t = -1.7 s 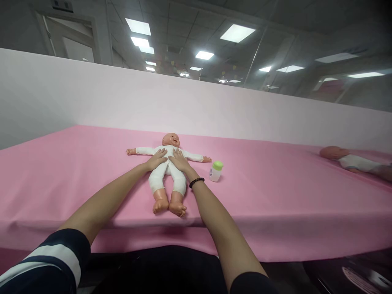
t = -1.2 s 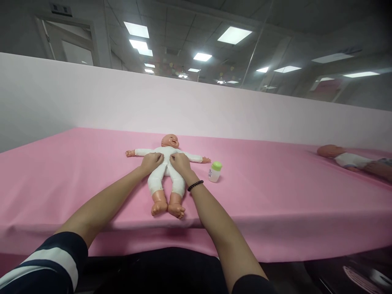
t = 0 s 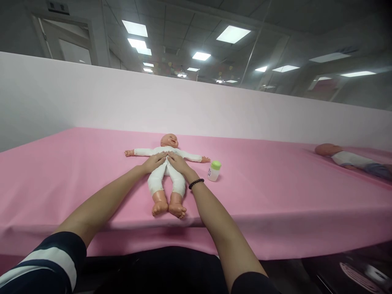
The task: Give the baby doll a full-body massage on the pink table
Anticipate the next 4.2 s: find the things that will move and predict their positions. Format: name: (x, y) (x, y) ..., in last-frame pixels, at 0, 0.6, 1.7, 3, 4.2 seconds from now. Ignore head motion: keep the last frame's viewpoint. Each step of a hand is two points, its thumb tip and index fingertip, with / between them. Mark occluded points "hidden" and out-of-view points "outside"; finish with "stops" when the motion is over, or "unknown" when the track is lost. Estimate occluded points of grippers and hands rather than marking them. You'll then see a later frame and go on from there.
left hand: (167, 158)/(170, 154) (163, 156)/(162, 160) (162, 156)/(161, 160) (163, 158)/(167, 156) (162, 156)/(162, 158)
right hand: (168, 157)/(165, 152) (170, 155)/(174, 158) (174, 155)/(174, 160) (171, 156)/(168, 158) (175, 155)/(175, 157)

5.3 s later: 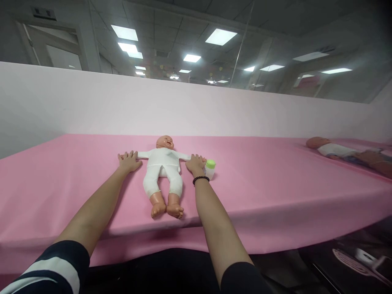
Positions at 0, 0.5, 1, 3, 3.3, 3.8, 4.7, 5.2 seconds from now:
left hand: (141, 161)/(138, 152) (134, 160)/(127, 159) (134, 149)/(128, 151) (148, 153)/(150, 148) (154, 160)/(159, 155) (138, 151)/(135, 149) (155, 159)/(159, 154) (144, 150)/(141, 144)
right hand: (190, 163)/(192, 158) (199, 158)/(198, 158) (200, 153)/(203, 147) (188, 147)/(189, 145) (172, 161)/(169, 157) (197, 150)/(198, 150) (170, 158)/(169, 151) (185, 145)/(190, 142)

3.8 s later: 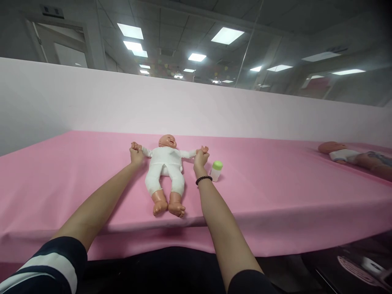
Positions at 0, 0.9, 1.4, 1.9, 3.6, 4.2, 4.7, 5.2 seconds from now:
left hand: (140, 148)/(138, 147) (157, 157)/(162, 153) (147, 148)/(144, 142) (137, 150)/(133, 149) (136, 149)/(132, 146) (156, 159)/(160, 154) (136, 145)/(133, 144) (140, 146)/(136, 142)
right hand: (200, 150)/(201, 150) (173, 157)/(171, 150) (188, 145)/(193, 141) (198, 153)/(200, 150) (196, 151)/(201, 148) (173, 161)/(174, 160) (198, 151)/(202, 149) (194, 147)/(200, 145)

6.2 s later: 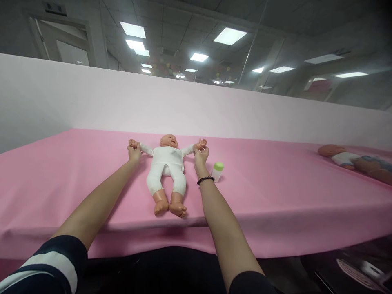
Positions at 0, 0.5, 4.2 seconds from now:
left hand: (140, 146)/(137, 144) (137, 147)/(133, 146) (130, 149)/(128, 148)
right hand: (194, 147)/(200, 144) (195, 148)/(201, 145) (208, 151)/(205, 153)

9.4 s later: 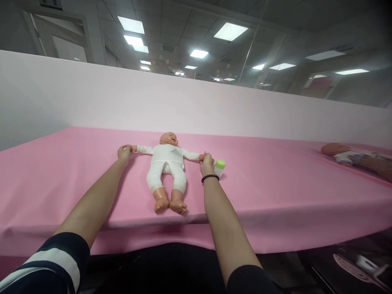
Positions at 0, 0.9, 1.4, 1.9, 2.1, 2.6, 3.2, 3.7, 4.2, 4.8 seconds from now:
baby doll in white outfit: hidden (167, 166) (165, 167) (166, 163) (166, 163) (165, 165) (164, 173) (166, 166) (166, 166) (165, 171)

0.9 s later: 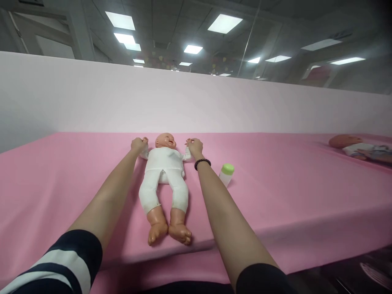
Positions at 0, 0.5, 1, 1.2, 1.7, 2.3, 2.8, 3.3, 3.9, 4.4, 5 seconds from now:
baby doll in white outfit: (164, 171) (162, 173) (163, 170) (162, 170) (162, 172) (162, 180) (163, 174) (162, 173) (162, 178) (162, 183) (163, 175)
left hand: (145, 142)/(143, 144) (147, 145)/(144, 146) (141, 160)/(140, 155) (139, 173)/(144, 167) (145, 149)/(144, 139) (154, 149)/(151, 148) (144, 147)/(146, 147) unknown
right hand: (189, 141)/(187, 142) (185, 141)/(188, 140) (195, 159)/(196, 154) (196, 172)/(196, 170) (192, 141)/(193, 133) (181, 148)/(181, 148) (187, 143)/(188, 135) (200, 178)/(190, 175) (185, 142)/(186, 137) (184, 146)/(184, 145) (200, 171)/(193, 174)

